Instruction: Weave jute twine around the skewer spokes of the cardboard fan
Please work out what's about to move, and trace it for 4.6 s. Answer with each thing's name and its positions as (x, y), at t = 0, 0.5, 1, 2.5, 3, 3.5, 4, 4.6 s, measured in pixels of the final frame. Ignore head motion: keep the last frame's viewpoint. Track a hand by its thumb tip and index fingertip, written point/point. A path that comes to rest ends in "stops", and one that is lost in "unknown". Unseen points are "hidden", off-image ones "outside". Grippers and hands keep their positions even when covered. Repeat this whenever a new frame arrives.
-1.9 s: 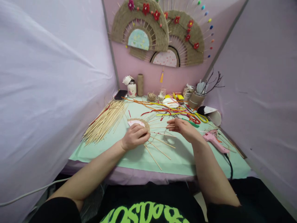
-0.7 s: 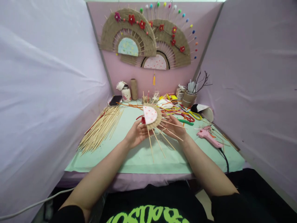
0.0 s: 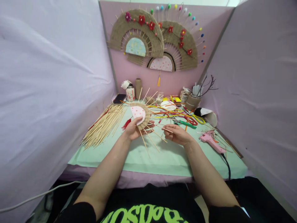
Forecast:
pink hot glue gun: (211, 142) (211, 142) (211, 142) (190, 132) (173, 134) stops
right hand: (166, 127)/(163, 128) (167, 126)/(165, 128) (206, 132)/(204, 130) (195, 135)/(186, 137) (178, 138)/(172, 141) stops

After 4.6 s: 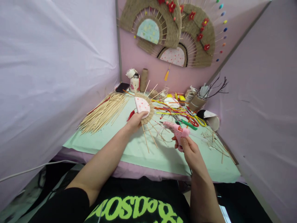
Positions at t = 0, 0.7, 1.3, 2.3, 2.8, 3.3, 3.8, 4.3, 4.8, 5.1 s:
pink hot glue gun: (179, 132) (204, 143) (206, 148) stops
strand of jute twine: (163, 134) (163, 134) (160, 129) (159, 130) (159, 130) (164, 130) (160, 126) stops
left hand: (149, 112)/(150, 111) (143, 108)/(144, 108) (148, 113)/(151, 113) (151, 115)/(153, 115) (150, 115)/(153, 115) (148, 112)/(150, 112) stops
right hand: (182, 136)/(174, 139) (205, 145)/(208, 143) (165, 125)/(164, 129) (163, 126)/(164, 129) (161, 127)/(162, 129) (171, 121)/(169, 120) (163, 121)/(162, 124) (159, 121)/(161, 126) (158, 122)/(161, 127) (162, 121)/(160, 125)

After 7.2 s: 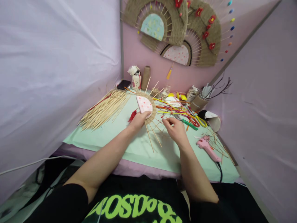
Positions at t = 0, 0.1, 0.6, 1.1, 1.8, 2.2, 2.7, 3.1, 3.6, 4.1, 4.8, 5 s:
small cardboard fan with skewer spokes: (147, 107) (147, 107) (147, 108) (151, 110) (148, 108) (148, 108) (145, 107) (146, 112) (143, 120) stops
pink hot glue gun: (207, 149) (207, 149) (207, 149) (210, 145) (203, 128) (194, 125) (199, 126) (259, 144) (243, 136) (231, 138) hidden hidden
left hand: (151, 112)/(152, 109) (151, 111)/(153, 109) (151, 111)/(152, 111) (155, 113)/(154, 110) (145, 105)/(151, 107) (144, 106)/(151, 107) (142, 105)/(149, 105) (147, 111)/(149, 112) (140, 115)/(134, 121) (171, 120)/(173, 116) (188, 114)/(187, 109) (217, 112)/(215, 111)
right hand: (163, 119)/(163, 124) (170, 119)/(169, 123) (208, 148)/(213, 148) (205, 146)/(208, 145) (193, 132)/(185, 127) (189, 129)/(179, 124) (193, 130)/(183, 125) (238, 143)/(222, 139) (214, 139)/(202, 134) (204, 141)/(190, 137) outside unknown

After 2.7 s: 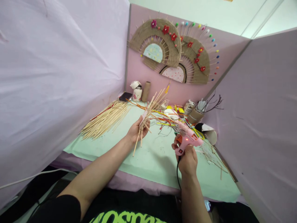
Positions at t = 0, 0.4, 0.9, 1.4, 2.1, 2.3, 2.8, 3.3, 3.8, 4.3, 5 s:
small cardboard fan with skewer spokes: (145, 118) (145, 123) (143, 131) (143, 130) (143, 130) (143, 130) (143, 130) (143, 130) (143, 128) (148, 116) (152, 121)
pink hot glue gun: (188, 138) (236, 154) (224, 147) (215, 149) hidden hidden (260, 151) (206, 145) (213, 146) (230, 146) (178, 134)
left hand: (143, 116)/(149, 117) (147, 123)/(148, 123) (140, 126)/(134, 131) (168, 132)/(171, 128) (185, 127)/(184, 122) (211, 126)/(209, 125) (148, 126)/(148, 123) (146, 136)/(138, 128) (143, 129)/(136, 119) (147, 117)/(148, 112) (153, 123)/(151, 117)
right hand: (189, 142)/(180, 137) (231, 157)/(218, 152) (210, 152)/(199, 147) (200, 153)/(188, 149) outside outside (233, 158)/(214, 149) (200, 152)/(189, 147) (203, 153)/(192, 148) (214, 153)/(200, 144) (188, 141)/(176, 134)

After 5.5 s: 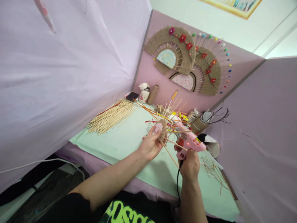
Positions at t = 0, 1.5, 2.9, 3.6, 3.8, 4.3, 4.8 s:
small cardboard fan with skewer spokes: (160, 129) (160, 131) (161, 131) (160, 126) (155, 123) (154, 114) (150, 115)
pink hot glue gun: (189, 140) (189, 141) (190, 142) (214, 154) (215, 163) (213, 170) (211, 177)
strand of jute twine: (171, 137) (171, 137) (171, 137) (171, 137) (171, 137) (171, 137) (157, 133)
left hand: (162, 129)/(159, 124) (161, 130)/(160, 125) (161, 131)/(161, 126) (159, 128)/(158, 124) (157, 126)/(153, 117) (154, 120)/(151, 111) (148, 120)/(146, 115)
right hand: (191, 147)/(180, 140) (190, 148)/(180, 140) (190, 149)/(180, 140) (212, 158)/(204, 151) (212, 166)/(209, 165) (195, 156)/(198, 145) (160, 136)/(158, 140)

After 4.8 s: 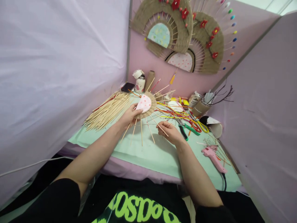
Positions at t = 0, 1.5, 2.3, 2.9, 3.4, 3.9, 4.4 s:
small cardboard fan with skewer spokes: (146, 105) (138, 105) (144, 110) (149, 115) (141, 108) (146, 110) (148, 111)
strand of jute twine: (156, 122) (156, 119) (159, 122) (163, 125) (170, 120) (157, 128) (156, 128)
left hand: (145, 110)/(143, 105) (137, 109)/(135, 105) (143, 112)/(142, 111) (148, 119)/(147, 116) (142, 110)/(140, 109) (147, 114)/(142, 109) (149, 115)/(144, 109)
right hand: (159, 125)/(158, 129) (165, 124)/(166, 119) (163, 122)/(163, 123) (163, 120)/(163, 123) (180, 117)/(179, 116) (158, 124)/(157, 124) (157, 126)/(157, 126)

